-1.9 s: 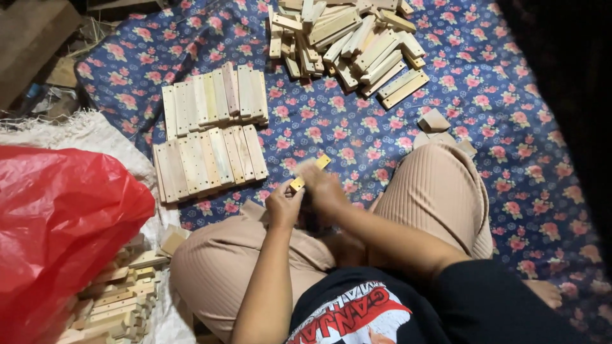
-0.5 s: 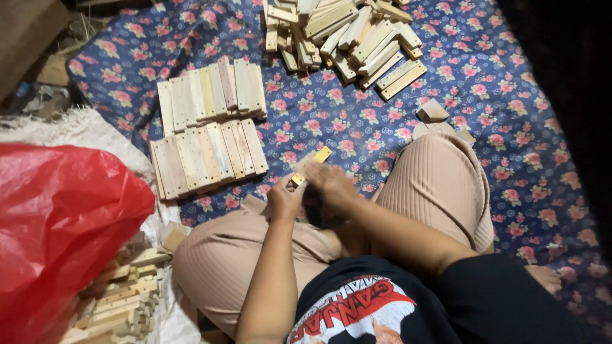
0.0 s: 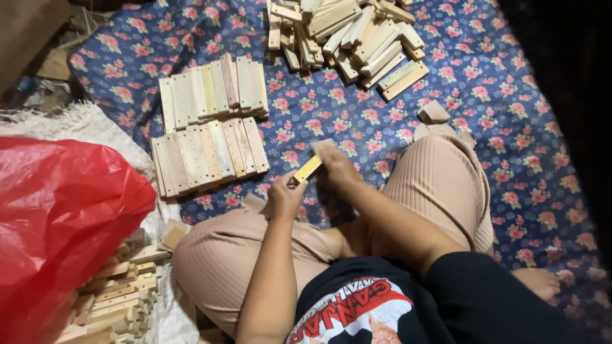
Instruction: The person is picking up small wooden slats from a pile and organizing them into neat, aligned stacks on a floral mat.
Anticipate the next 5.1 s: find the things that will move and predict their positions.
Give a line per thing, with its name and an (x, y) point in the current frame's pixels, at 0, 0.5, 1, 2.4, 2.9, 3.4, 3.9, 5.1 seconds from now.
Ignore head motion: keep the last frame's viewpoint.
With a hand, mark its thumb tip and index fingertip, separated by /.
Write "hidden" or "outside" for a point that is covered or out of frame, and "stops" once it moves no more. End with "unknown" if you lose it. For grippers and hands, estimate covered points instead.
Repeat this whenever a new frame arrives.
brown sandpaper piece: (323, 149) (327, 144) (310, 153) (299, 174) (319, 151) (292, 172) (312, 151) (291, 172)
right hand: (322, 163)/(315, 150) (329, 160)/(327, 143) (315, 175)/(305, 161) (311, 200)/(302, 179) (306, 145)/(309, 151) (299, 176)/(293, 169) (320, 155)/(314, 154) (304, 196)/(295, 176)

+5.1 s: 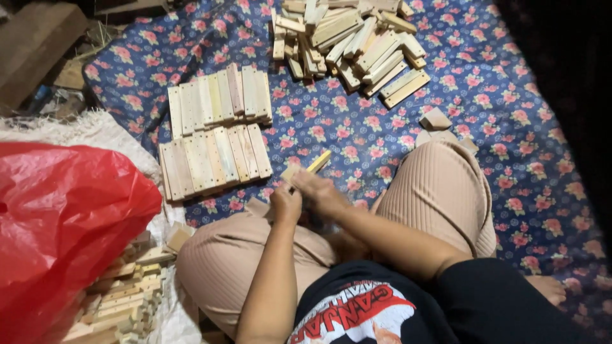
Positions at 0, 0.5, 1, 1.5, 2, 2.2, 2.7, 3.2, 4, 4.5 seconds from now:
brown sandpaper piece: (293, 174) (316, 154) (330, 151) (322, 154) (300, 170) (321, 154) (321, 147) (313, 152) (301, 155) (292, 172)
left hand: (295, 189)/(296, 184) (303, 186)/(300, 178) (301, 179)/(291, 168) (294, 176)/(295, 166) (294, 178)/(293, 170) (289, 179)/(289, 170) (291, 177)/(292, 167) (293, 173)/(293, 164) (291, 174)/(292, 166) (288, 178)/(287, 171)
right hand: (306, 197)/(297, 178) (317, 158)/(311, 157) (336, 166)/(325, 153) (322, 181)/(321, 160) (304, 199)/(298, 178) (320, 182)/(319, 159) (320, 174)/(319, 151) (309, 168)/(305, 159) (312, 179)/(304, 161) (303, 188)/(293, 174)

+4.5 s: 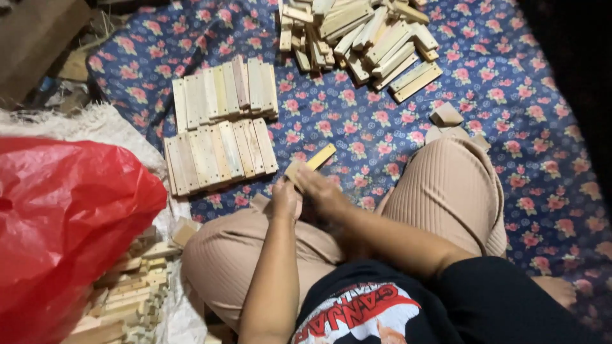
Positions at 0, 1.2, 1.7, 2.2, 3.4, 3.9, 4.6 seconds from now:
yellow wooden slat: (318, 160) (316, 163) (321, 160) (318, 163) (314, 162) (313, 163) (235, 149)
brown sandpaper piece: (296, 172) (332, 141) (299, 171) (312, 156) (305, 157) (325, 132) (248, 171)
left hand: (292, 178)/(291, 170) (309, 179)/(307, 170) (301, 186)/(303, 179) (311, 182)/(306, 173) (301, 178)/(294, 166) (307, 182)/(301, 175) (244, 174)/(238, 176)
right hand: (307, 188)/(297, 174) (328, 147)/(322, 148) (307, 194)/(297, 176) (322, 170)/(314, 157) (314, 192)/(307, 163) (338, 149)/(318, 137) (241, 154)/(243, 148)

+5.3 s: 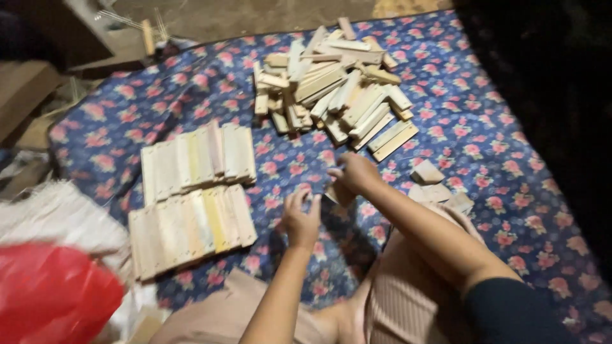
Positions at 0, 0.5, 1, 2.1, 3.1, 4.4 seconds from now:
pale wooden slat: (370, 121) (354, 105) (334, 186) (320, 229) (323, 225) (326, 222)
brown sandpaper piece: (338, 192) (359, 154) (376, 141) (344, 200) (306, 235) (317, 229)
left hand: (319, 198)/(309, 190) (345, 127)/(337, 120) (325, 209)/(314, 194) (318, 241)/(301, 226) (308, 238)/(305, 232) (312, 237)/(306, 228)
right hand: (329, 173)/(336, 166) (357, 144)/(364, 132) (381, 145)/(382, 133) (343, 221)/(334, 201) (317, 257)/(301, 244) (327, 242)/(314, 232)

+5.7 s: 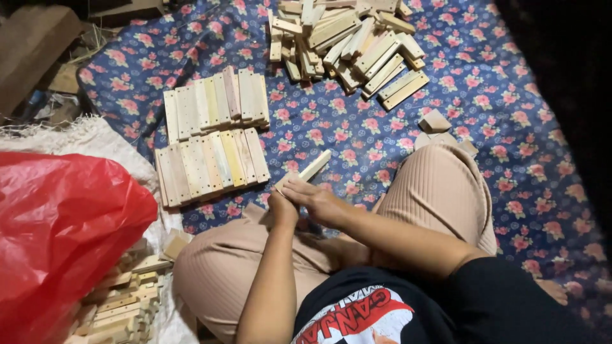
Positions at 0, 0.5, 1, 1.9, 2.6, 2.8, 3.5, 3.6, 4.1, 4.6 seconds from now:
brown sandpaper piece: (289, 183) (309, 161) (329, 151) (320, 157) (314, 154) (297, 172) (330, 151) (329, 150) (302, 167) (318, 156)
left hand: (277, 182)/(286, 185) (301, 186)/(294, 179) (304, 189)/(297, 183) (303, 191)/(298, 187) (300, 189)/(296, 182) (298, 191)/(299, 186) (306, 189)/(299, 180) (307, 190)/(300, 178) (293, 180)/(292, 171) (289, 179)/(289, 171)
right hand: (304, 199)/(282, 190) (313, 178)/(304, 164) (322, 152)/(321, 149) (317, 159)/(314, 158) (321, 187)/(315, 158) (306, 206)/(296, 179) (321, 150)/(321, 147) (318, 154)/(320, 155) (302, 197)/(298, 174) (315, 179)/(313, 161)

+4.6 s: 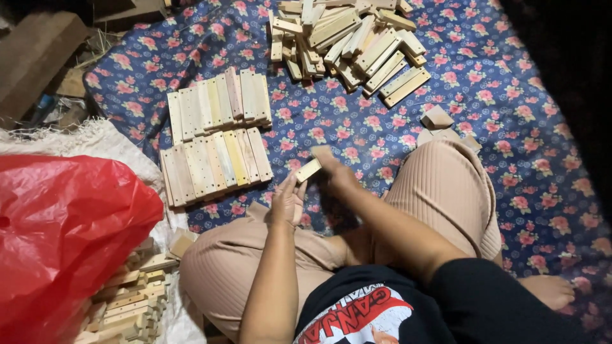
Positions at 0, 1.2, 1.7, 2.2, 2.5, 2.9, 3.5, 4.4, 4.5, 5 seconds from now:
brown sandpaper piece: (321, 154) (305, 170) (306, 165) (321, 161) (302, 170) (299, 176) (323, 155) (327, 151) (331, 145) (321, 151)
left hand: (293, 177)/(293, 169) (298, 180)/(298, 174) (297, 177)/(298, 172) (298, 181)/(299, 175) (298, 186)/(298, 181) (300, 183)/(299, 179) (299, 184)/(299, 177) (300, 181)/(299, 177) (312, 180)/(310, 179) (310, 187)/(306, 180)
right hand: (318, 176)/(316, 158) (314, 207)/(304, 174) (323, 191)/(308, 175) (316, 174)/(312, 165) (316, 203)/(305, 176) (307, 181)/(302, 176) (320, 164)/(322, 158) (331, 159)/(320, 168) (335, 164)/(328, 146) (321, 162)/(317, 160)

